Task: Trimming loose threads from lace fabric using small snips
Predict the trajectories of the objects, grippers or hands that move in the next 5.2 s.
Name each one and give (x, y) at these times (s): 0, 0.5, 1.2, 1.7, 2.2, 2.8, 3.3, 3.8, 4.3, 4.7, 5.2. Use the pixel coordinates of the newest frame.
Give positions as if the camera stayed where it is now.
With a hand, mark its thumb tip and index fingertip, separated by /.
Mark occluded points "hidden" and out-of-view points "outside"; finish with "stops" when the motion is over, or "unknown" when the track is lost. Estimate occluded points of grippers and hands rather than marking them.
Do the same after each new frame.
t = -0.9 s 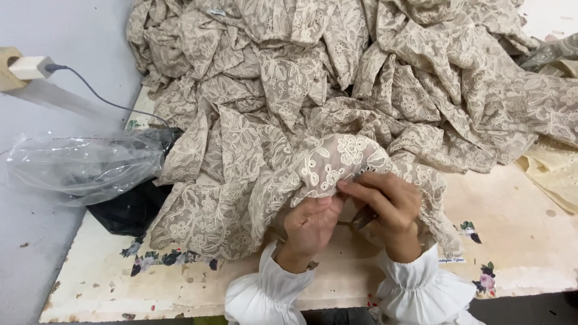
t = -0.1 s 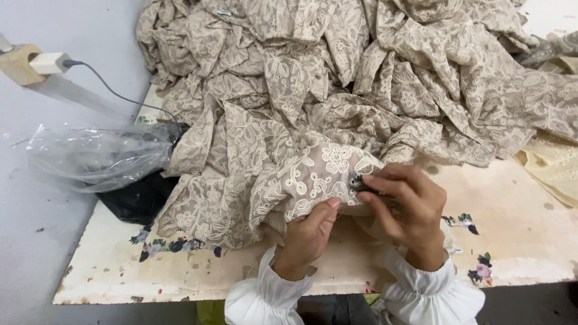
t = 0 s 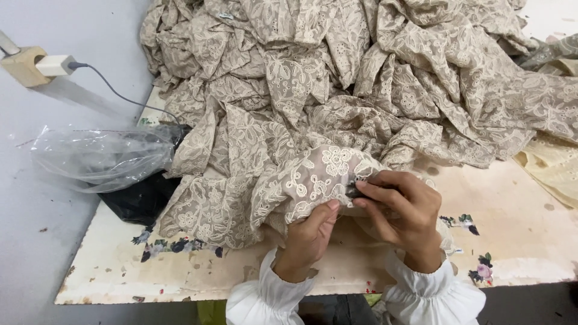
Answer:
beige floral lace garment: (303, 181) (303, 185) (301, 189) (303, 188) (299, 195) (300, 201) stops
small dark thread snips: (361, 190) (358, 198) (358, 198) (383, 218) (391, 229) (455, 266) (409, 264) (377, 216) (370, 235) (405, 243) (396, 234)
left hand: (338, 204)/(338, 189) (333, 212)/(336, 200) (336, 216)/(332, 200) (329, 218)/(332, 205) (324, 215)/(332, 203) (344, 226)/(339, 205) (351, 226)/(343, 205) (358, 233)/(359, 220) (347, 240)/(353, 236) (345, 235)/(344, 222) (346, 234)/(344, 220)
right hand: (359, 197)/(360, 184) (349, 205)/(355, 193) (355, 200)/(353, 190) (365, 221)/(363, 204) (383, 222)/(382, 222) (417, 265)/(407, 261) (391, 250)/(379, 246) (372, 219)/(384, 209) (362, 227)/(360, 218) (388, 258)/(387, 238) (375, 238)/(389, 225)

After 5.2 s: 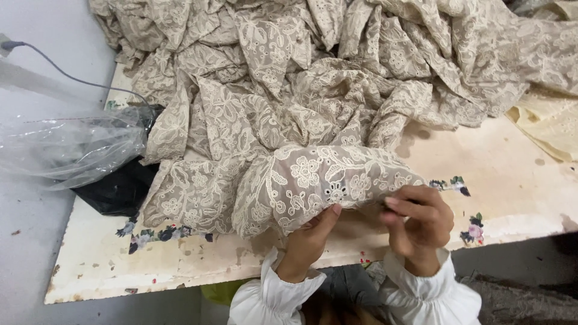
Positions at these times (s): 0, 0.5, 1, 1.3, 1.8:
beige floral lace garment: (285, 183) (292, 170) (294, 175) (295, 164) (297, 170)
small dark thread snips: (390, 207) (410, 173) (368, 208) (458, 161) (389, 193)
left hand: (337, 210)/(335, 195) (298, 200)/(304, 185) (311, 204)/(316, 187) (267, 192)/(275, 195) (300, 203)/(283, 229)
right hand: (368, 213)/(382, 198) (398, 164)/(401, 157) (372, 187)/(374, 185) (439, 141)/(434, 140) (371, 177)/(371, 172)

